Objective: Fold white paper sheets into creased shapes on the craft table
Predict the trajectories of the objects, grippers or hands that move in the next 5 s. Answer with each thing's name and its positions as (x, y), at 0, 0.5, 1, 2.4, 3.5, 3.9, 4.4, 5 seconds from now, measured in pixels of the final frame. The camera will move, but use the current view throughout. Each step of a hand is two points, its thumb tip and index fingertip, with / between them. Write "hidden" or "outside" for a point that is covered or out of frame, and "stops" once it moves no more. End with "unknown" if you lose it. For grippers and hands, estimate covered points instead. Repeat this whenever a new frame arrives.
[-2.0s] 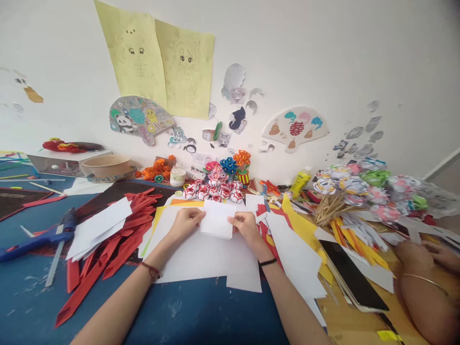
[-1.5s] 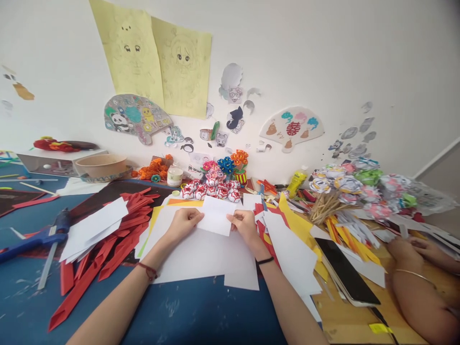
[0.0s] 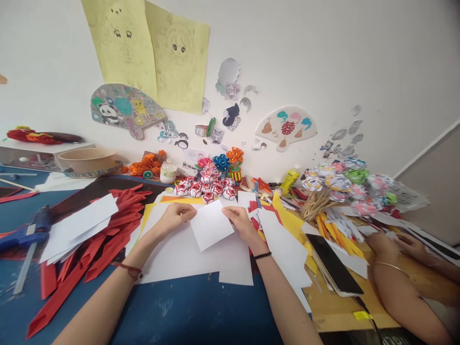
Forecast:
small white paper sheet: (211, 225) (208, 249) (214, 244) (207, 255) (198, 221) (207, 223) (216, 219) (216, 227)
left hand: (198, 212)/(194, 221) (210, 222)/(209, 228) (207, 221)/(203, 229) (209, 222)/(206, 231) (190, 201)/(187, 210) (194, 205)/(192, 215) (199, 207)/(201, 214) (207, 221)/(209, 222)
right hand: (224, 210)/(220, 214) (213, 221)/(222, 230) (217, 216)/(227, 225) (215, 227)/(221, 234) (218, 219)/(214, 215) (221, 218)/(222, 205) (221, 213)/(222, 218) (220, 216)/(221, 221)

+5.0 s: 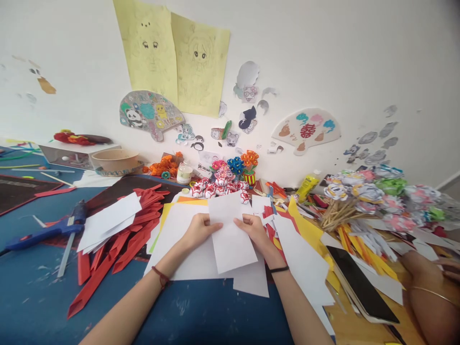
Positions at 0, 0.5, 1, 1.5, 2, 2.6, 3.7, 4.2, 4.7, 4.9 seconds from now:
small white paper sheet: (231, 231) (223, 238) (223, 255) (222, 258) (231, 244) (222, 243) (223, 228) (223, 236) (230, 224) (229, 226)
left hand: (223, 224)/(224, 225) (215, 223)/(223, 221) (222, 225)/(224, 230) (222, 230)/(224, 234) (214, 224)/(216, 229) (219, 221)/(216, 227) (210, 209)/(200, 220) unknown
right hand: (236, 221)/(237, 226) (236, 221)/(231, 218) (229, 232)/(225, 221) (227, 231)/(226, 234) (238, 223)/(238, 226) (235, 226)/(233, 229) (242, 217)/(230, 213) (232, 229)/(225, 215) (236, 219)/(236, 220) (236, 220)/(235, 224)

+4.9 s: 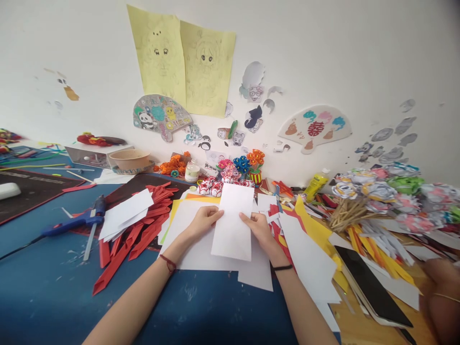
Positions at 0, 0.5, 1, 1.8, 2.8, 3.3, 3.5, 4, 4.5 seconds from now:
small white paper sheet: (234, 221) (230, 227) (225, 242) (234, 248) (247, 231) (225, 243) (227, 250) (226, 246) (212, 222)
left hand: (225, 211)/(221, 220) (237, 232)/(242, 211) (230, 218)/(229, 215) (231, 222)/(229, 229) (216, 214)/(217, 224) (226, 214)/(217, 224) (230, 219)/(220, 228) (226, 215)/(218, 225) (208, 199)/(203, 209)
right hand: (240, 216)/(239, 220) (238, 217)/(234, 220) (238, 220)/(240, 221) (234, 221)/(242, 230) (251, 211)/(251, 217) (237, 224)/(236, 229) (235, 228)/(235, 233) (237, 229)/(239, 235) (239, 223)/(239, 232)

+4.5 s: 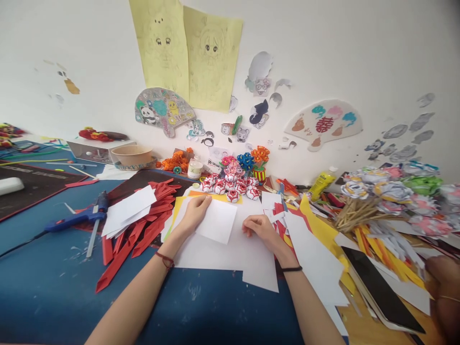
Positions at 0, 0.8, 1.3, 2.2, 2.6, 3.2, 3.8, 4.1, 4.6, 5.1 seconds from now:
small white paper sheet: (216, 220) (228, 230) (240, 223) (241, 254) (241, 238) (237, 244) (238, 253) (244, 249) (244, 231) (230, 251)
left hand: (212, 196)/(207, 207) (225, 206)/(225, 217) (231, 209)/(228, 220) (232, 219)/(237, 218) (237, 221)/(236, 214) (236, 215)/(237, 224) (233, 225)/(235, 232) (232, 226)/(231, 234) (225, 211)/(223, 222) (234, 218)/(221, 227)
right hand: (244, 222)/(244, 231) (240, 223)/(238, 206) (246, 213)/(251, 222) (240, 231)/(243, 239) (244, 219)/(246, 224) (252, 209)/(248, 220) (239, 223)/(239, 228) (245, 219)/(245, 225) (255, 213)/(253, 218) (242, 230)/(241, 234)

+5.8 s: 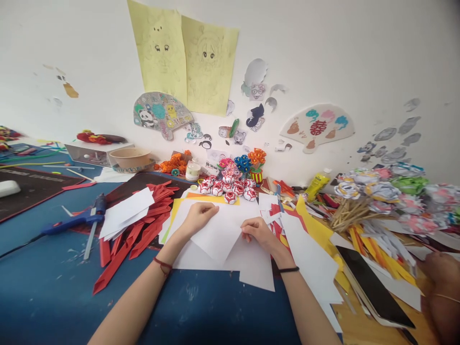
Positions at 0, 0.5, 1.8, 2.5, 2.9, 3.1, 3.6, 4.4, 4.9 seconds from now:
small white paper sheet: (217, 236) (224, 227) (241, 227) (237, 245) (227, 236) (226, 237) (225, 242) (216, 235) (215, 233)
left hand: (218, 206)/(207, 216) (220, 203)/(215, 215) (224, 207)/(226, 217) (233, 214)/(238, 201) (228, 212)/(228, 215) (229, 215)/(228, 219) (229, 218)/(228, 223) (222, 216)/(220, 219) (216, 217)/(211, 222)
right hand: (243, 229)/(243, 237) (244, 220)/(238, 225) (243, 217)/(246, 224) (236, 222)/(236, 227) (230, 214)/(229, 217) (229, 218)/(229, 221) (228, 220)/(228, 224) (230, 215)/(231, 208) (232, 215)/(234, 200)

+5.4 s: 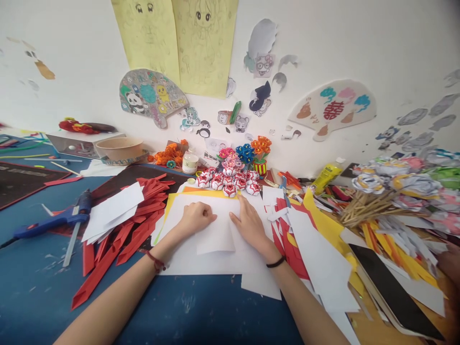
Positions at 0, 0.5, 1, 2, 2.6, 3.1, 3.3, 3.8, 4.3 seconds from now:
small white paper sheet: (216, 231) (217, 223) (218, 223) (220, 220) (220, 221) (218, 221) (218, 223) (217, 224) (214, 210)
left hand: (215, 215)/(209, 221) (214, 208)/(207, 213) (208, 209)/(202, 218) (210, 217)/(196, 223) (209, 224)/(193, 226) (210, 225)/(194, 224) (209, 225)/(193, 225) (207, 227)/(193, 226) (205, 213)/(190, 219)
right hand: (233, 213)/(238, 194) (240, 210)/(244, 197) (244, 210)/(245, 218) (244, 209)/(245, 215) (246, 208)/(245, 214) (242, 209)/(243, 215) (242, 209)/(243, 215) (243, 210)/(243, 216) (241, 205)/(240, 215)

